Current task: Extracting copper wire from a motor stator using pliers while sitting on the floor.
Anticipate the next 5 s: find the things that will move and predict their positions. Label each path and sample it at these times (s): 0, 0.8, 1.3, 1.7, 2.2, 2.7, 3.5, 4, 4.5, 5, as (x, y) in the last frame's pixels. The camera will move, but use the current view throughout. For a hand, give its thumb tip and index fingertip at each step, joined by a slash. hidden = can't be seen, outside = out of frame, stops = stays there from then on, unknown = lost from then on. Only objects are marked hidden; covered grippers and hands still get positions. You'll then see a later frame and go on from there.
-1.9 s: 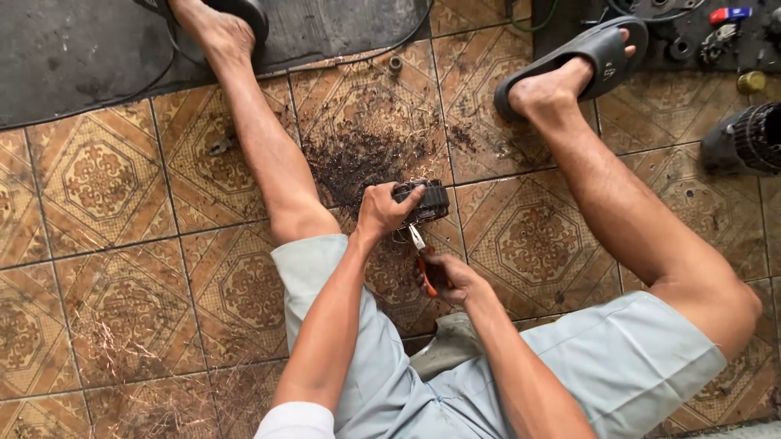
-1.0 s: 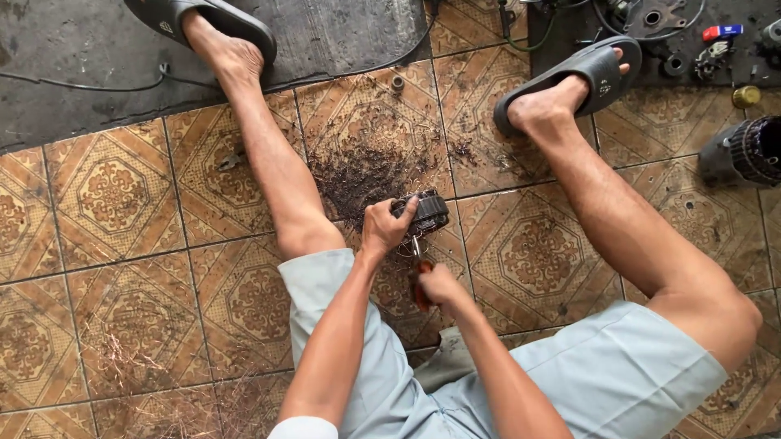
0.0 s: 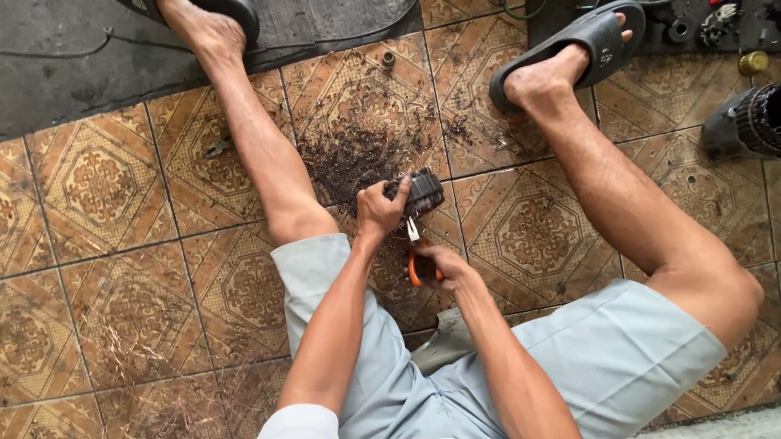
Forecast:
orange-handled pliers: (419, 249) (428, 253) (420, 251) (416, 255) (423, 249) (436, 258) (437, 233) stops
left hand: (409, 181)/(397, 203) (396, 180)/(389, 207) (395, 181)/(392, 208) (413, 189)/(398, 207) (388, 182)/(389, 210) (384, 187)/(383, 209) (416, 190)/(402, 209) stops
right hand: (414, 247)/(413, 257) (423, 261)/(426, 266) (417, 269)/(435, 251) (414, 254)/(410, 257) (416, 257)/(427, 268) (436, 273)/(439, 252) (445, 243)/(443, 239) (447, 244)/(448, 243) (451, 244)/(452, 242) (447, 238)/(452, 239)

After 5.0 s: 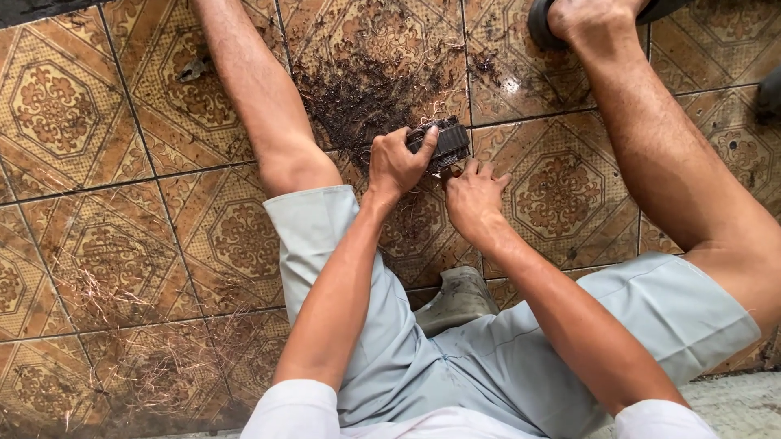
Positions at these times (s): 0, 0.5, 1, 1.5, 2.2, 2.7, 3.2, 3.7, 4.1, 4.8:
right hand: (461, 191)/(466, 191) (457, 189)/(462, 190) (457, 189)/(456, 192) (464, 199)/(462, 187) (458, 192)/(458, 189) (477, 206)/(447, 177) (461, 201)/(455, 197) (462, 195)/(461, 192) (464, 196)/(464, 194) (463, 207)/(456, 185)

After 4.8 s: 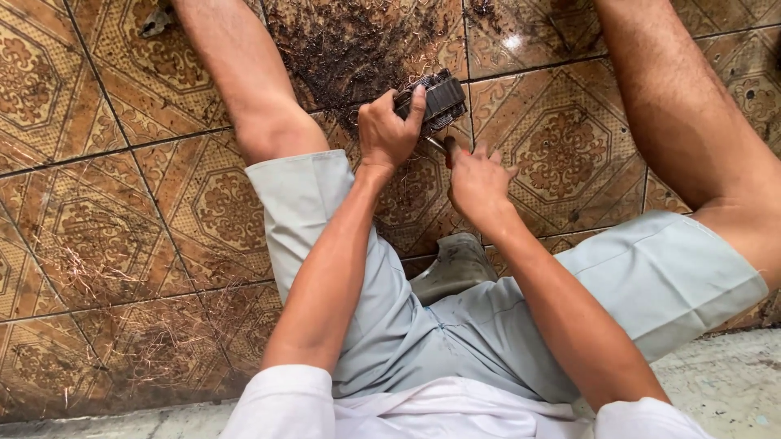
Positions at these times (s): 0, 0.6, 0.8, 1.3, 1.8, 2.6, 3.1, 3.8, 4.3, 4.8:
right hand: (462, 174)/(454, 152) (455, 166)/(461, 158) (455, 170)/(463, 158) (454, 165)/(457, 170) (462, 164)/(459, 149) (455, 163)/(459, 164) (436, 172)/(435, 172) (450, 167)/(459, 162) (441, 163)/(458, 164) (434, 173)/(434, 169)

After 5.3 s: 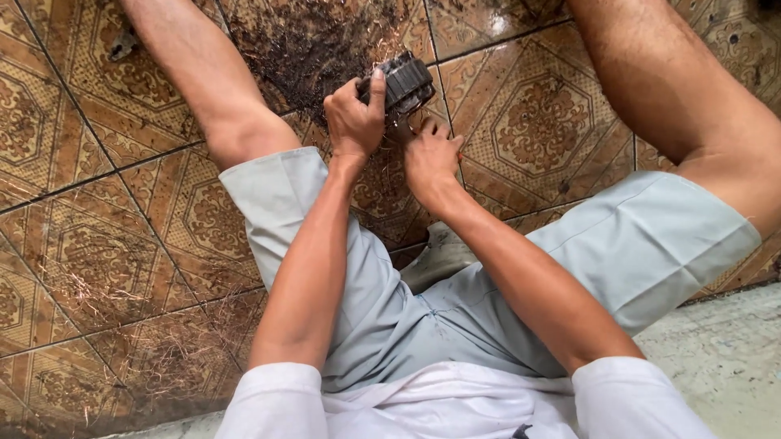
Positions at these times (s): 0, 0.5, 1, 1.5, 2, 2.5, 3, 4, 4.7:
orange-handled pliers: (419, 141) (418, 138) (415, 143) (434, 145) (427, 133) (425, 137) (416, 141) (437, 152) (435, 165)
right hand: (420, 156)/(428, 149) (426, 155)/(434, 149) (419, 160)/(413, 157) (441, 160)/(443, 152) (436, 147)/(434, 147) (428, 147)/(426, 143) (429, 155)/(423, 153) (445, 170)/(443, 139) (432, 169)/(434, 158)

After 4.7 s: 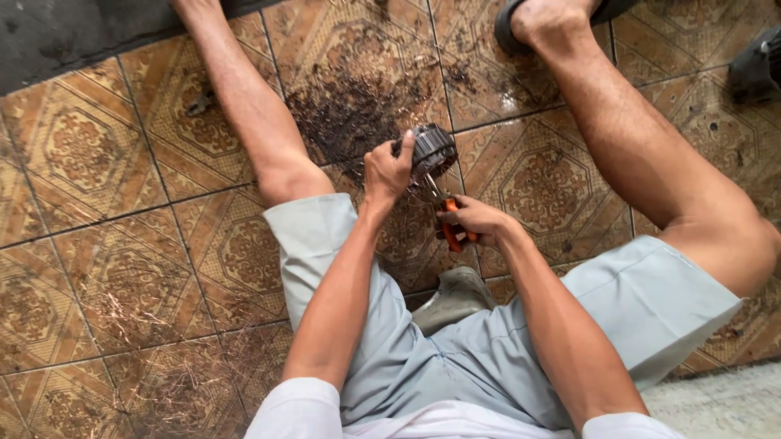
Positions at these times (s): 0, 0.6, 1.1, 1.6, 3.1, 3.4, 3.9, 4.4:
dark round motor stator: (428, 151) (438, 173) (424, 173) (429, 154) (430, 169) (431, 165) (433, 167) (427, 171)
orange-handled pliers: (448, 213) (439, 209) (440, 217) (444, 208) (473, 218) (456, 225) (457, 217) (446, 226)
left hand: (406, 133)/(405, 161) (434, 159)/(413, 185) (411, 161)/(398, 184) (423, 143)/(414, 173) (427, 155)/(416, 180) (434, 141)/(424, 173) (438, 147)/(426, 175) (412, 156)/(406, 184)
right hand: (445, 216)/(447, 208) (443, 227)/(443, 223) (440, 213)/(440, 209) (433, 205)/(441, 213) (469, 229)/(470, 221) (455, 235)/(454, 228) (458, 229)/(457, 216) (441, 228)/(446, 219)

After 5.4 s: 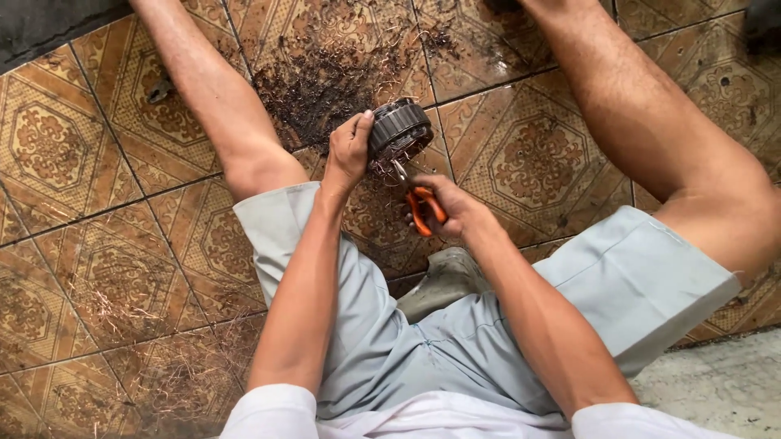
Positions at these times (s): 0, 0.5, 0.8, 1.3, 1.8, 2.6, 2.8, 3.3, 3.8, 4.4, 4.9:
orange-handled pliers: (416, 198) (420, 188) (426, 184) (420, 198) (415, 186) (420, 192) (420, 183) (410, 197) (417, 173) (438, 176) (428, 161)
left hand: (373, 114)/(378, 139) (358, 110)/(367, 138) (352, 114)/(367, 140) (367, 115)/(372, 144) (361, 112)/(375, 142) (367, 114)/(376, 141) (368, 113)/(378, 142) (381, 115)/(385, 142) (355, 111)/(370, 139) (370, 110)/(374, 140) (374, 109)/(378, 139)
right hand: (416, 179)/(413, 197) (429, 198)/(432, 190) (443, 197)/(438, 175) (406, 194)/(414, 200) (411, 200)/(418, 193) (410, 195)/(423, 193) (417, 201)/(421, 192) (395, 190)/(397, 195) (426, 187)/(424, 168) (448, 188)/(447, 173) (433, 174)/(431, 156)

